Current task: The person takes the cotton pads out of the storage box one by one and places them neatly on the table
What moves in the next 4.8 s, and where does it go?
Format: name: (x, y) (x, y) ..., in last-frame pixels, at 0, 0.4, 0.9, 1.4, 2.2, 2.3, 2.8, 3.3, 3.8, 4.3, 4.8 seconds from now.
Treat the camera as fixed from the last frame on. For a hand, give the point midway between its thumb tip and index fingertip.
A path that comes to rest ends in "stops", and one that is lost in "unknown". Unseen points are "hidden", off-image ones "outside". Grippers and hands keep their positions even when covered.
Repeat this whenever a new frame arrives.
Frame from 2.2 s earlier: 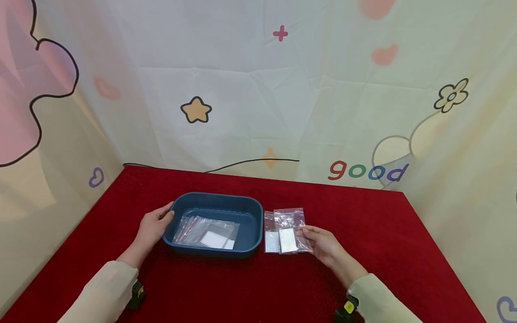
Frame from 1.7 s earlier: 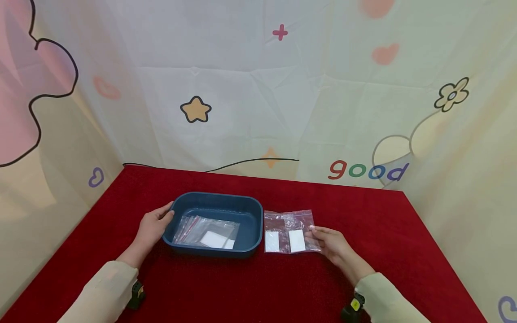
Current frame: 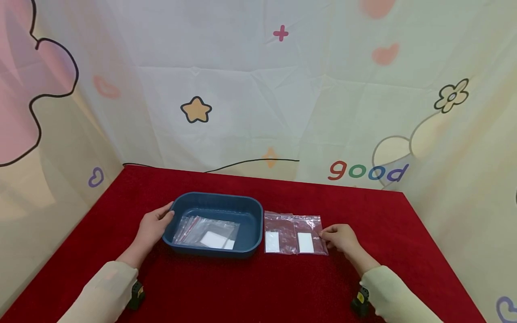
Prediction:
right hand: (319, 231) (320, 232) (320, 231) (321, 229) (321, 208) (320, 205) (307, 194) (287, 190) (265, 187) (248, 190) (237, 194)

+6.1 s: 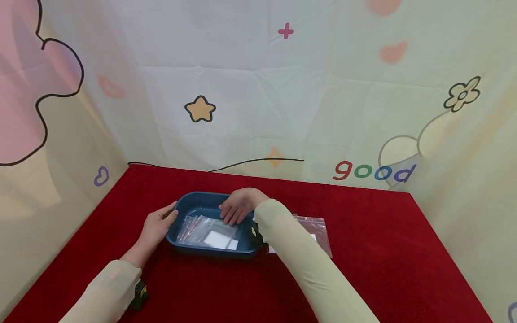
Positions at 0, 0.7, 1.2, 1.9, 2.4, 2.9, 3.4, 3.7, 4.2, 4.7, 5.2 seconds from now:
clear zip bag with cotton pad: (213, 232) (214, 230) (212, 229) (212, 222) (213, 214) (217, 210) (226, 209) (231, 210) (238, 210) (250, 217) (261, 227)
right hand: (226, 210) (223, 219) (221, 219) (221, 210) (224, 203) (227, 200) (236, 200) (242, 200) (250, 203) (263, 210) (272, 218)

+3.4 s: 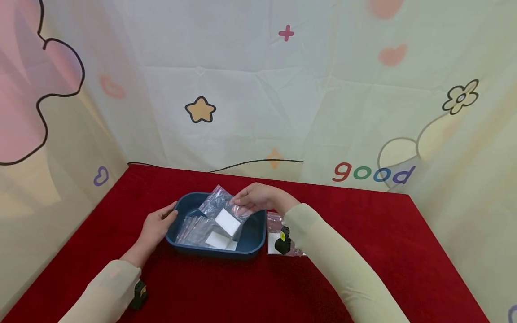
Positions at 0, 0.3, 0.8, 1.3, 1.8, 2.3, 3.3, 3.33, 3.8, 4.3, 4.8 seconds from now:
clear zip bag with cotton pad: (225, 210) (231, 211) (238, 211) (250, 218) (261, 228) (277, 229) (309, 228) (310, 229) (322, 228) (330, 232) (339, 235)
right hand: (236, 201) (242, 201) (250, 204) (263, 211) (271, 219) (284, 221) (315, 224) (315, 224) (326, 223) (332, 227) (342, 231)

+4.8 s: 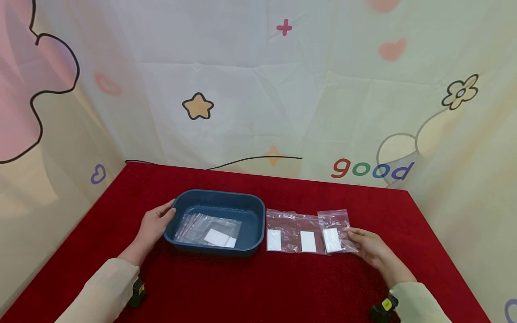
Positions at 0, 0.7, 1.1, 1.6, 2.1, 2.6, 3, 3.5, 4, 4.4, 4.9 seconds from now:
right hand: (341, 227) (344, 229) (347, 229) (349, 230) (347, 231) (348, 232) (349, 232) (348, 232) (349, 230) (353, 220) (332, 205)

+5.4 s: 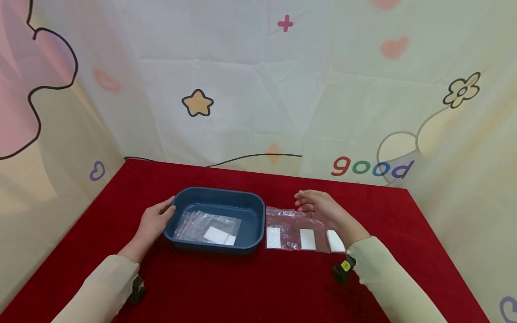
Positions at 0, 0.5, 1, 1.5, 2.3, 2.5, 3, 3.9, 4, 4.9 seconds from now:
right hand: (296, 194) (265, 184) (248, 180) (238, 184) (226, 191) (224, 193) (223, 199) (220, 208) (219, 210) (215, 213)

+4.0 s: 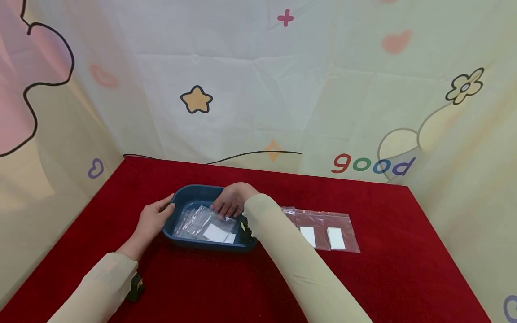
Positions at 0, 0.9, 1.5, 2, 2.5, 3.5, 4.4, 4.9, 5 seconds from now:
clear zip bag with cotton pad: (212, 224) (209, 222) (208, 219) (207, 212) (208, 210) (215, 213) (230, 223) (237, 232) (240, 235)
right hand: (218, 208) (215, 211) (213, 208) (215, 202) (217, 199) (227, 200) (243, 211) (249, 221) (251, 223)

